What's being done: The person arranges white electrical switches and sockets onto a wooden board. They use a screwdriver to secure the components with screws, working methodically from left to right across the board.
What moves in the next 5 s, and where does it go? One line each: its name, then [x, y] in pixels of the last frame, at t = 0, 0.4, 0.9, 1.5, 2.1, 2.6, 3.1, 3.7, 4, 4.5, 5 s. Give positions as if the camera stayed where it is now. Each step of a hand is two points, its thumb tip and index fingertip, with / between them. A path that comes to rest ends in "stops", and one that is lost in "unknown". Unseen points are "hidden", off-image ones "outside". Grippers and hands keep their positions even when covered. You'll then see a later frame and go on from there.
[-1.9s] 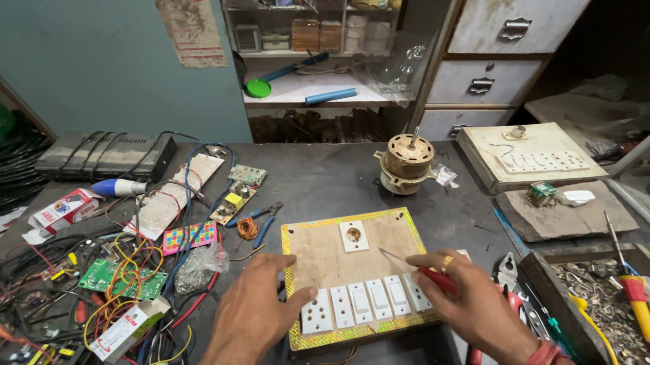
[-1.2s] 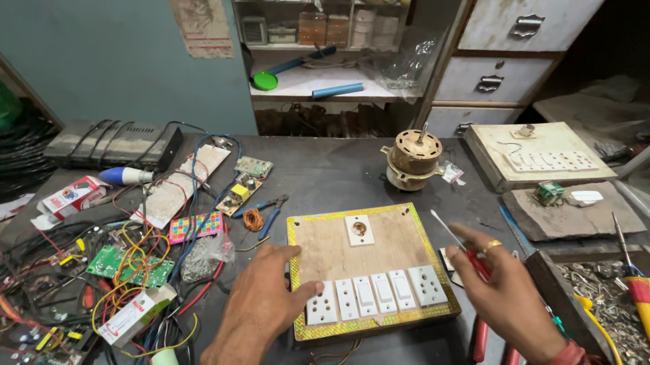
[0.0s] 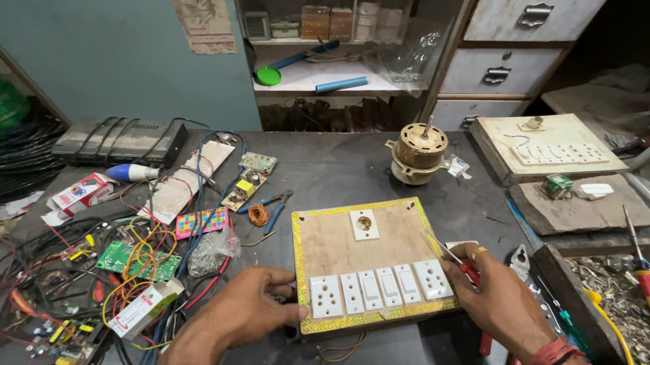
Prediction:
red-handled screwdriver: [457, 262] [457, 262] [457, 262] [459, 262] [456, 254] [457, 269] [463, 267] [459, 270] [456, 269] [436, 276] [423, 283]
left hand: [309, 315]/[304, 288] [304, 305]/[287, 281] [269, 275]/[258, 268] [292, 298]/[281, 273] [295, 273]/[296, 255] [295, 274]/[298, 253] [325, 325]/[311, 275] [324, 323]/[307, 279] [338, 327]/[322, 262] [353, 323]/[344, 271] [372, 322]/[356, 260]
right hand: [443, 263]/[454, 258] [442, 262]/[455, 259] [441, 262]/[454, 259] [442, 262]/[457, 257] [442, 250]/[450, 241] [430, 261]/[440, 251] [430, 282]/[436, 257] [432, 293]/[432, 258] [428, 295]/[420, 253] [413, 303]/[403, 262] [409, 312]/[395, 268]

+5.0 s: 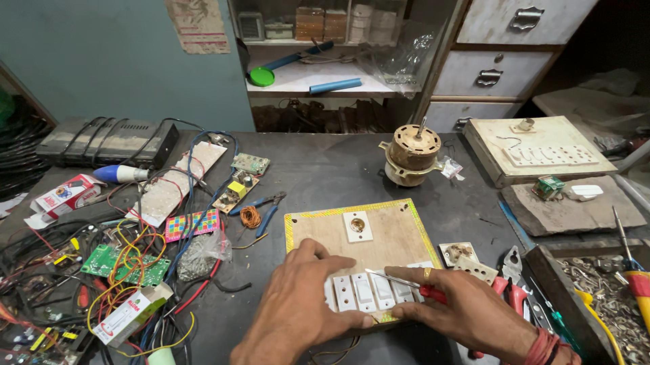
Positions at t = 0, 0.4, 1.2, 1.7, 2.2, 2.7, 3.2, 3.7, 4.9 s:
red-handled screwdriver: [414, 286] [407, 291] [424, 286] [430, 281] [466, 272] [426, 284] [420, 282] [463, 255] [451, 267]
left hand: [362, 326]/[347, 263] [359, 317]/[353, 271] [355, 323]/[348, 265] [337, 324]/[330, 274] [326, 327]/[317, 267] [326, 327]/[312, 276] [326, 329]/[312, 276] [319, 296]/[260, 255] [315, 358]/[282, 283]
right hand: [400, 315]/[387, 271] [388, 312]/[380, 267] [401, 300]/[396, 267] [414, 309]/[399, 266] [432, 296]/[418, 248] [398, 295]/[394, 269] [407, 295]/[406, 274] [443, 255]/[453, 254] [413, 302]/[456, 270]

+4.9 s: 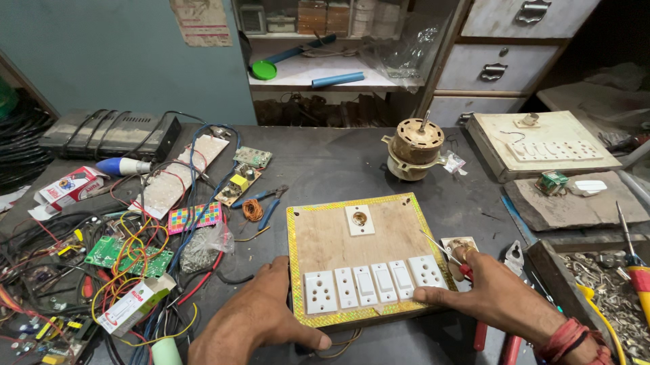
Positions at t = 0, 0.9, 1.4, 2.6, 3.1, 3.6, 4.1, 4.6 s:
red-handled screwdriver: [455, 262] [455, 261] [455, 262] [485, 232] [500, 246] [457, 257] [463, 256] [463, 256]
left hand: [319, 350]/[286, 276] [318, 349]/[288, 276] [317, 350]/[285, 277] [200, 241]/[188, 244] [202, 245]/[200, 248] [225, 249]/[210, 249] [206, 258]/[198, 254] [207, 250]/[198, 233]
right hand: [417, 296]/[460, 265] [419, 296]/[462, 270] [415, 296]/[455, 261] [485, 232]/[480, 246] [471, 254]/[481, 256] [449, 272]/[455, 262] [449, 266]/[459, 259] [437, 254]/[457, 262]

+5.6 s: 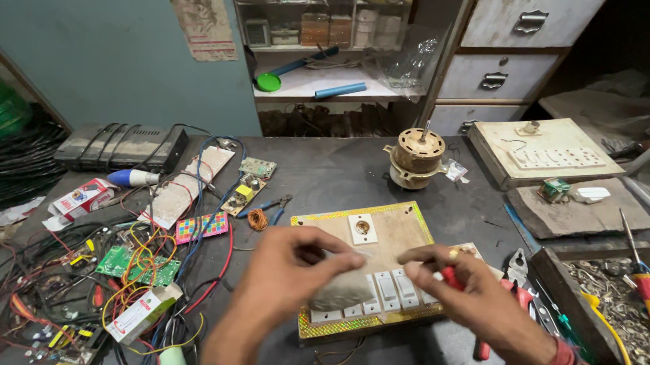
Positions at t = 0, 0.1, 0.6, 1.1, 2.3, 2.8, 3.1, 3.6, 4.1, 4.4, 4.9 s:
red-handled screwdriver: [445, 274] [427, 281] [437, 277] [461, 265] [472, 264] [472, 270] [470, 271] [467, 274] [446, 289] [454, 283] [451, 281]
clear plastic bag of screws: [342, 288] [368, 286] [377, 291] [404, 304] [393, 343] [390, 343] [387, 340] [384, 340] [391, 354] [391, 357] [364, 342]
left hand: [355, 263]/[348, 260] [378, 277]/[370, 272] [353, 262]/[350, 245] [373, 246]/[407, 249] [380, 338]/[375, 316] [381, 336]/[371, 317] [379, 333]/[367, 314] [377, 332]/[371, 313] [365, 352]/[365, 323] [363, 354]/[363, 342] [360, 347]/[350, 332]
right hand: [407, 276]/[405, 270] [398, 294]/[384, 266] [411, 283]/[401, 289] [442, 278]/[426, 287] [444, 259]/[450, 280] [438, 267]/[466, 296] [436, 266]/[467, 297] [429, 272]/[459, 301] [410, 301]/[432, 317] [415, 289]/[436, 311] [417, 289]/[436, 309]

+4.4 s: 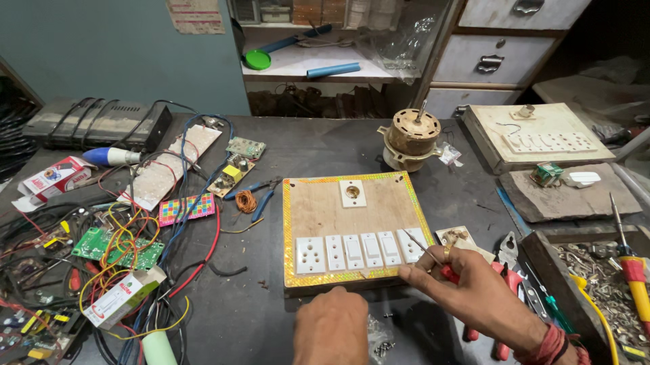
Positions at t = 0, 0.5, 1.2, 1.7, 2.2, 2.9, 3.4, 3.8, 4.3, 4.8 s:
red-handled screwdriver: [441, 265] [437, 263] [438, 264] [418, 293] [385, 314] [397, 304] [401, 295] [395, 314] [401, 310] [417, 297]
clear plastic bag of screws: [376, 339] [349, 325] [324, 328] [204, 231] [201, 246] stops
pile of small loose screws: [384, 347] [384, 347] [384, 347] [384, 347] [359, 316] [379, 331] [387, 324] [388, 328] [402, 324] [419, 346]
left hand: [348, 336]/[349, 324] [344, 329]/[335, 314] [325, 328]/[330, 321] [193, 233]/[202, 227] [288, 248]/[264, 224] [287, 258]/[265, 234] [288, 251]/[269, 231] [286, 255]/[270, 233] [307, 257]/[284, 222] [312, 306]/[307, 238]
right hand: [402, 271]/[422, 292] [404, 271]/[422, 291] [401, 270]/[420, 292] [381, 307]/[375, 302] [371, 331]/[368, 314] [380, 320]/[379, 299] [387, 308]/[384, 295] [413, 317]/[400, 308] [389, 340]/[395, 310] [407, 330]/[406, 317]

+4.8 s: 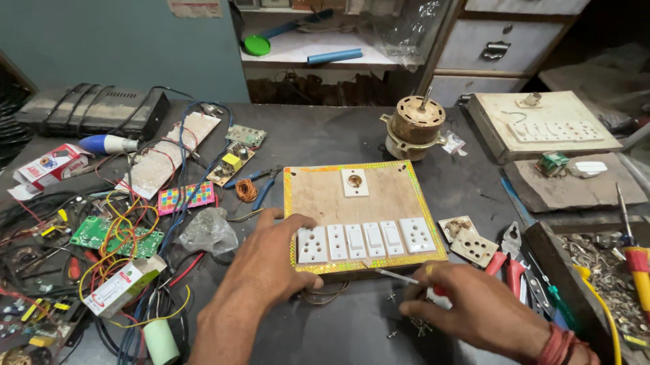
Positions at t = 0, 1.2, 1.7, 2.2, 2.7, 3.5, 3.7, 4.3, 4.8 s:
red-handled screwdriver: [420, 284] [435, 296] [419, 317] [422, 252] [417, 251] [418, 259] [415, 256] stops
left hand: [315, 292]/[310, 225] [315, 304]/[306, 238] [312, 306]/[303, 239] [379, 264]/[373, 252] [369, 253]/[364, 255] [367, 242]/[356, 257] [367, 245]/[358, 262] [366, 249]/[358, 258] [364, 243]/[354, 263]
right hand: [410, 316]/[409, 303] [429, 319]/[436, 308] [424, 348]/[429, 340] [390, 268]/[379, 265] [383, 259]/[367, 256] [385, 260]/[383, 258] [383, 262]/[376, 257] stops

